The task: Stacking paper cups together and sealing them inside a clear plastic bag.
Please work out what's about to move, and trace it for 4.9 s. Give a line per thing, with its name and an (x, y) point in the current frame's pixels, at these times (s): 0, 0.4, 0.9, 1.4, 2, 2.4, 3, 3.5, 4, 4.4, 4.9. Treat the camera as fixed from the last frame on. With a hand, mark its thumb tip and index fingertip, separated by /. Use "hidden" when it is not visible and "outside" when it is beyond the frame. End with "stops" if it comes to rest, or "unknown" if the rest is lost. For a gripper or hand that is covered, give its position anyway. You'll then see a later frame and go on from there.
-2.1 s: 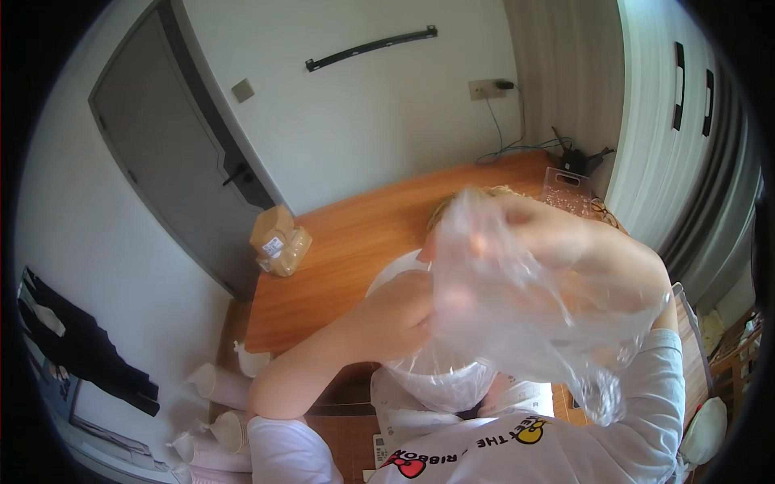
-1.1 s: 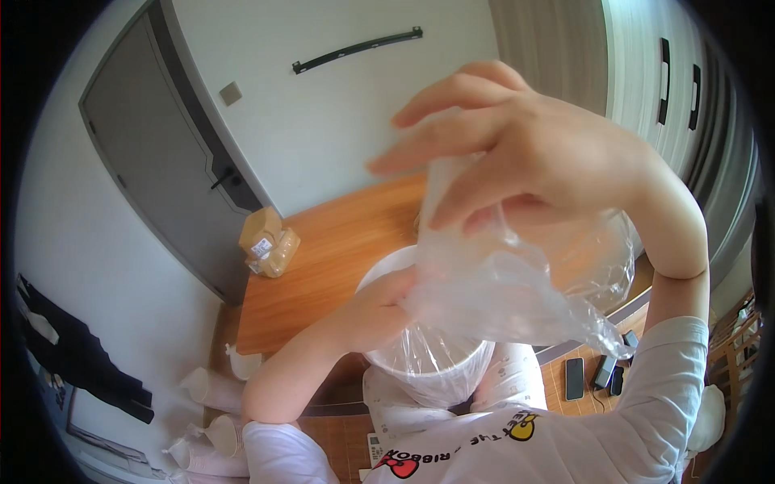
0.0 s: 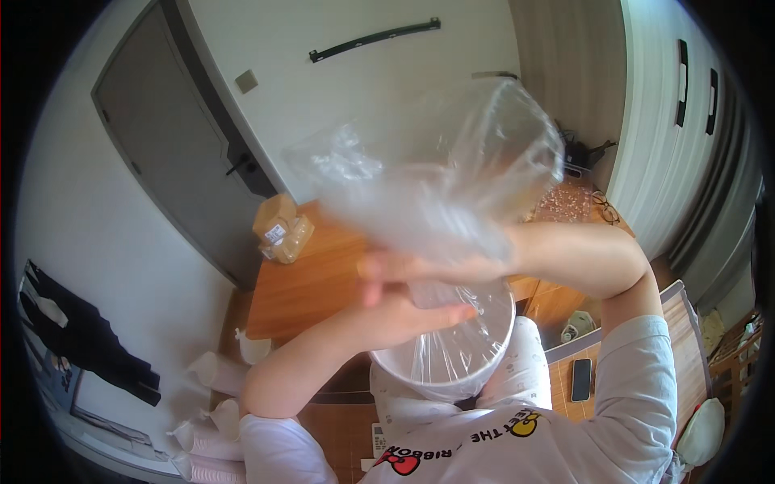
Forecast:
clear plastic bag: (442, 230) (371, 293) (417, 299) (434, 304) (442, 309) (455, 299) (421, 313) (424, 314) (424, 314) (424, 337) (441, 311)
stack of white paper cups: (442, 333) (447, 339) (450, 350) (448, 355) (447, 341) (446, 302) (445, 337) (447, 327) (449, 325) (453, 328) (450, 317)
left hand: (469, 314)/(457, 274) (457, 317)/(413, 291) (485, 344)/(490, 339) (462, 370)/(456, 367) (458, 331)/(467, 281) (451, 330)/(462, 308) (459, 332)/(470, 306) (437, 326)/(442, 308) (435, 324)/(435, 303) (438, 335)/(449, 315) (444, 359)/(463, 334)
right hand: (377, 277)/(362, 260) (372, 315)/(348, 291) (323, 250)/(331, 276) (445, 219)/(450, 241) (509, 324)/(505, 310) (463, 412)/(439, 384) (469, 318)/(454, 301) (473, 303)/(471, 289) (478, 305)/(471, 288) (470, 288)/(460, 269) (469, 286)/(457, 264)

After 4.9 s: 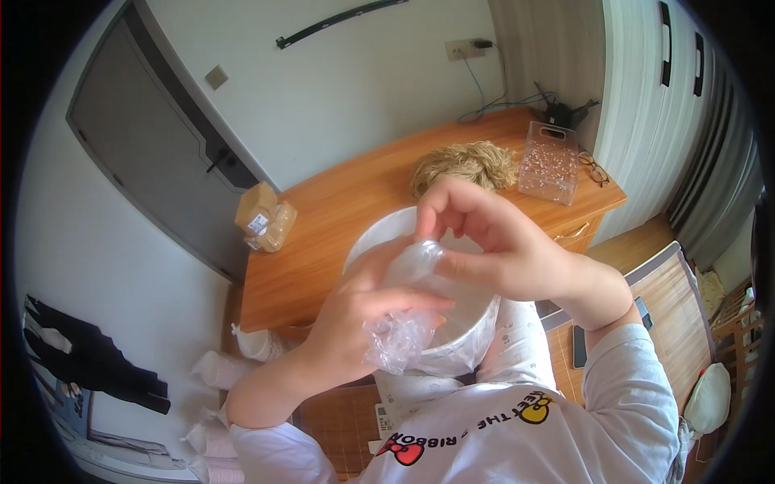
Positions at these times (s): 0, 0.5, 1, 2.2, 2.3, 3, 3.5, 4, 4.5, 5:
clear plastic bag: (414, 284) (428, 305) (447, 335) (413, 367) (413, 367) (376, 358) (431, 327) (434, 322) (420, 354) (423, 323)
stack of white paper cups: (424, 290) (422, 298) (417, 303) (409, 343) (410, 341) (405, 325) (423, 327) (435, 337) (424, 341) (428, 318)
left hand: (426, 335)/(442, 308) (429, 345)/(454, 323) (450, 361)/(470, 341) (527, 406)/(545, 395) (521, 407)/(539, 398) (404, 392)/(410, 366) (416, 340)/(415, 326) (418, 341)/(419, 315) (396, 303)/(405, 252) (401, 293)/(404, 251)
right hand: (439, 256)/(422, 233) (434, 279)/(426, 251) (455, 291)/(458, 258) (439, 389)/(403, 307) (448, 382)/(407, 337) (490, 402)/(473, 407) (446, 340)/(436, 345) (470, 294)/(440, 278) (436, 282)/(431, 281) (445, 257)/(425, 254)

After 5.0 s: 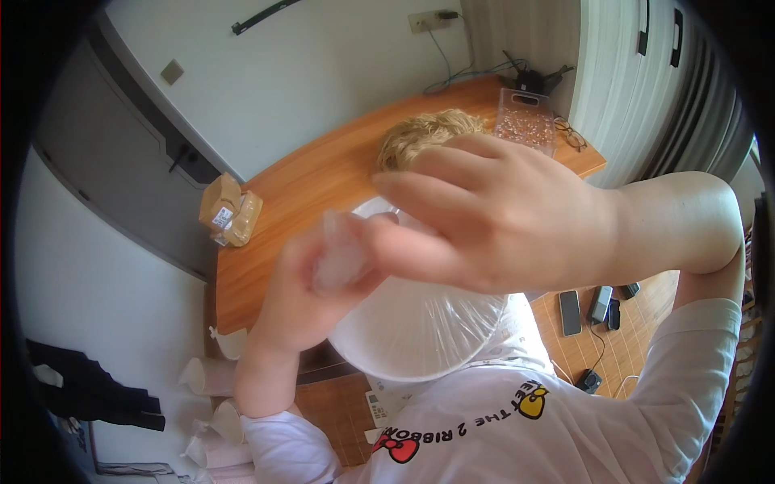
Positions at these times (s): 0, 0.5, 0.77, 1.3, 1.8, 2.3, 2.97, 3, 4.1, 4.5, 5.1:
clear plastic bag: (412, 309) (406, 278) (414, 281) (417, 295) (423, 283) (416, 309) (419, 339) (419, 339) (425, 342) (430, 291) (427, 278)
stack of white paper cups: (418, 302) (415, 296) (424, 291) (424, 286) (417, 291) (410, 292) (418, 309) (418, 308) (421, 332) (424, 306) (427, 300)
left hand: (382, 275)/(382, 227) (385, 267)/(379, 225) (390, 282)/(386, 229) (398, 285)/(390, 253) (409, 313)/(414, 280) (359, 274)/(367, 256) (369, 276)/(330, 248) (370, 277)/(333, 254) (418, 295)/(401, 264) (431, 296)/(412, 254) (436, 297)/(413, 257)
right hand: (430, 230)/(408, 228) (434, 232)/(396, 209) (443, 250)/(406, 226) (403, 214)/(403, 201) (425, 223)/(406, 212) (430, 292)/(416, 282) (402, 324)/(405, 299) (401, 323)/(405, 300) (418, 281)/(401, 266) (420, 248)/(404, 220) (437, 228)/(417, 203)

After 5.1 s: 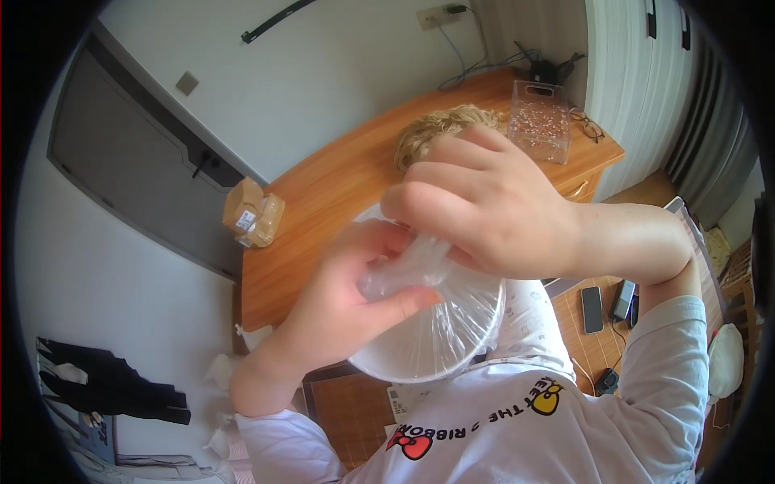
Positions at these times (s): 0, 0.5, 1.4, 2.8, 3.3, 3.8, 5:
clear plastic bag: (424, 278) (417, 283) (396, 296) (369, 208) (340, 368) (342, 289) (416, 265)
stack of white paper cups: (424, 300) (420, 299) (420, 286) (413, 296) (424, 338) (426, 303) (417, 284)
left hand: (435, 297)/(413, 258) (428, 330)/(413, 254) (440, 349)/(408, 185) (363, 261)/(358, 153) (386, 324)/(394, 294) (413, 275)/(418, 247) (422, 287)/(432, 253)
right hand: (433, 229)/(409, 207) (432, 239)/(404, 221) (294, 218)/(298, 208) (389, 318)/(367, 286) (363, 299)/(330, 280) (289, 278)/(316, 244) (447, 246)/(466, 236)

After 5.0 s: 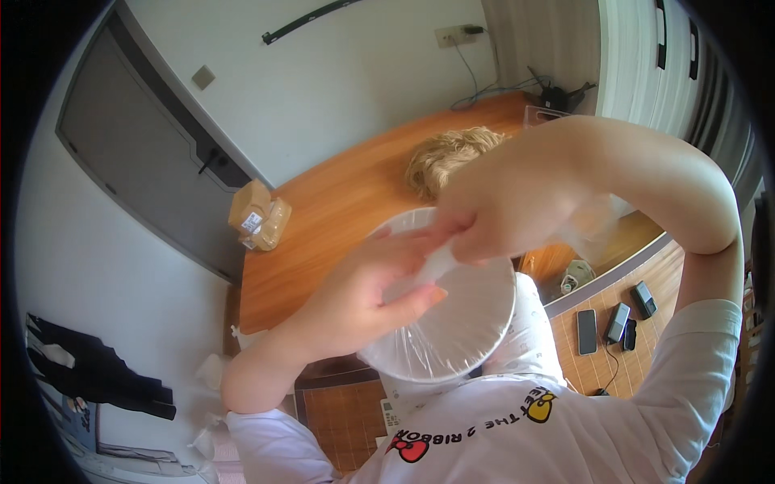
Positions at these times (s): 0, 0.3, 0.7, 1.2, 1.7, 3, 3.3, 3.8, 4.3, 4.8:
clear plastic bag: (436, 278) (449, 271) (434, 271) (393, 230) (421, 255) (416, 298) (424, 262) (435, 333) (440, 353) (432, 300)
stack of white paper cups: (436, 296) (437, 298) (434, 295) (435, 298) (425, 282) (437, 295) (433, 302) (438, 327) (447, 356) (448, 308)
left hand: (440, 299)/(450, 268) (431, 283)/(439, 248) (433, 273)/(437, 250) (425, 275)/(434, 257) (412, 257)/(422, 246) (412, 278)/(414, 253) (407, 288)/(411, 253) (392, 267)/(419, 209) (414, 307)/(414, 286) (401, 293)/(389, 262)
right hand: (468, 262)/(486, 254) (405, 207)/(420, 280) (461, 265)/(468, 224) (431, 242)/(425, 245) (518, 217)/(526, 196) (403, 297)/(463, 287) (428, 284)/(428, 234) (420, 326)/(463, 290) (450, 352)/(445, 328) (422, 228)/(420, 260)

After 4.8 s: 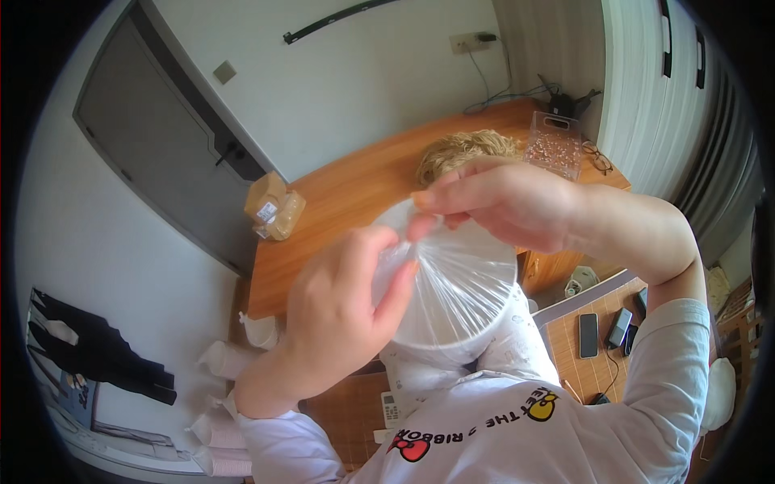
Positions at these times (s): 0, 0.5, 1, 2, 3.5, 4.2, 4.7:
clear plastic bag: (430, 272) (416, 263) (414, 304) (410, 296) (413, 302) (419, 294) (416, 283)
stack of white paper cups: (444, 281) (430, 268) (426, 303) (430, 295) (430, 299) (433, 294) (429, 281)
left hand: (402, 267)/(392, 235) (398, 268)/(395, 256) (388, 311)/(399, 306) (379, 309)/(382, 291) (384, 295)/(391, 268) (405, 286)/(378, 278) (399, 262)/(379, 254)
right hand: (422, 206)/(420, 237) (441, 225)/(406, 220) (413, 270)/(399, 269) (406, 280)/(387, 277) (416, 278)/(408, 259) (417, 263)/(416, 252) (412, 253)/(408, 240)

